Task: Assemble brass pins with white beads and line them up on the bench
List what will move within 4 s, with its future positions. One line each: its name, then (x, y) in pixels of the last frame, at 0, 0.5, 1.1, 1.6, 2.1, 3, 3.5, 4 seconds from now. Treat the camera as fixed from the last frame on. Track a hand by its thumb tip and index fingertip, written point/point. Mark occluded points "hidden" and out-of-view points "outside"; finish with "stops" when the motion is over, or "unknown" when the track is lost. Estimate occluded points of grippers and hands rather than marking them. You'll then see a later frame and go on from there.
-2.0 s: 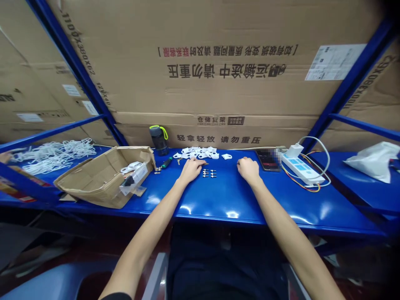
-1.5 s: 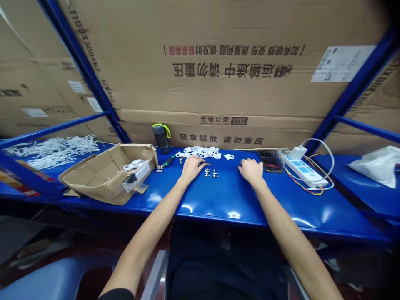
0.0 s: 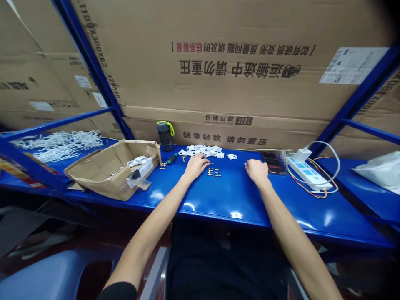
brass pin: hidden (209, 162) (219, 162) stops
small white bead: hidden (231, 162) (221, 162) (222, 161) (223, 160) (221, 162) stops
left hand: (209, 163)/(210, 163) (211, 162)/(211, 164) (220, 162)/(221, 164) stops
right hand: (249, 166)/(248, 168) (233, 163)/(230, 163) (223, 163)/(221, 162) (223, 161)/(222, 161) (224, 161)/(224, 160) (222, 163)/(223, 163) stops

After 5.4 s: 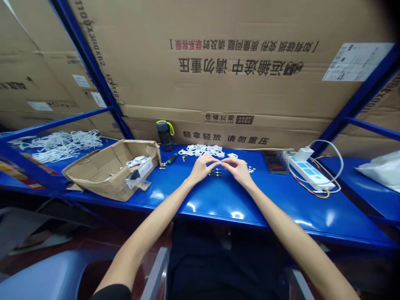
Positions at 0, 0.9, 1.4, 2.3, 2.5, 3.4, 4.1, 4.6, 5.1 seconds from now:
left hand: (221, 164)/(221, 163) (216, 164)/(218, 164) (208, 166)/(217, 166) (209, 167)/(217, 169) (208, 167)/(217, 168) (204, 161)/(207, 161) (205, 162)/(204, 163) (207, 162)/(207, 162) (208, 159)/(208, 160)
right hand: (222, 163)/(221, 163) (222, 164)/(221, 166) (222, 166)/(220, 167) (222, 168)/(221, 169) (222, 168)/(221, 169) (221, 168)/(220, 169) (250, 164)/(246, 165) (251, 173)/(249, 172) (251, 172)/(248, 171)

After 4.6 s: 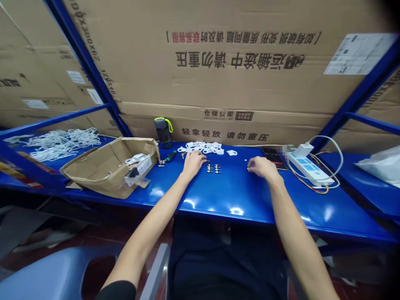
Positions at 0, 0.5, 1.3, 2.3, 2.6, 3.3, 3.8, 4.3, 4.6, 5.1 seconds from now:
left hand: (206, 159)/(206, 160) (207, 156)/(207, 157) (216, 158)/(215, 159) (218, 161)/(218, 158) (220, 160)/(220, 160) (218, 160)/(218, 159) stops
right hand: (251, 170)/(249, 169) (250, 169)/(247, 168) (228, 157)/(226, 158) (222, 157)/(223, 157) (222, 157)/(222, 158) (222, 158)/(222, 158) (222, 158)/(222, 158) (223, 156)/(222, 155) (223, 156)/(223, 157) (222, 160)/(223, 158)

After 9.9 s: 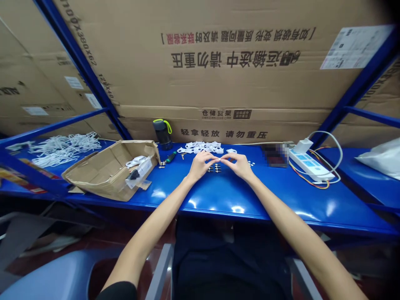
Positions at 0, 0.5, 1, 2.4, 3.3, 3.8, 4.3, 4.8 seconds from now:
brass pin: (220, 159) (225, 170) stops
small white bead: (220, 159) (225, 170) stops
left hand: (219, 161)/(219, 160) (213, 155)/(214, 154) (205, 156)/(206, 155) (203, 159)/(203, 160) (203, 158)/(202, 160) (206, 160)/(205, 158) (211, 187)/(206, 173) (210, 187)/(207, 175)
right hand: (221, 160)/(220, 161) (226, 170)/(226, 171) (226, 172)/(226, 171) (251, 164)/(249, 164) (230, 169)/(229, 168) (234, 158)/(234, 157) (232, 187)/(231, 174) (233, 189)/(231, 178)

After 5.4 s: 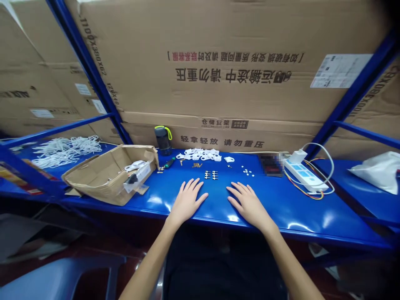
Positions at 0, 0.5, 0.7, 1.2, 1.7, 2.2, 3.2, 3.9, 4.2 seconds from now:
left hand: (207, 194)/(204, 183) (207, 194)/(205, 183) (207, 194)/(204, 183) (202, 182)/(200, 184) (200, 156)/(198, 163) (198, 158)/(198, 162) (201, 160)/(201, 163) (202, 165)/(200, 166) (204, 163)/(204, 165)
right hand: (229, 198)/(226, 188) (230, 198)/(227, 188) (229, 198)/(226, 188) (232, 185)/(229, 178) (231, 167)/(231, 167) (225, 177)/(225, 179) (250, 174)/(248, 173) stops

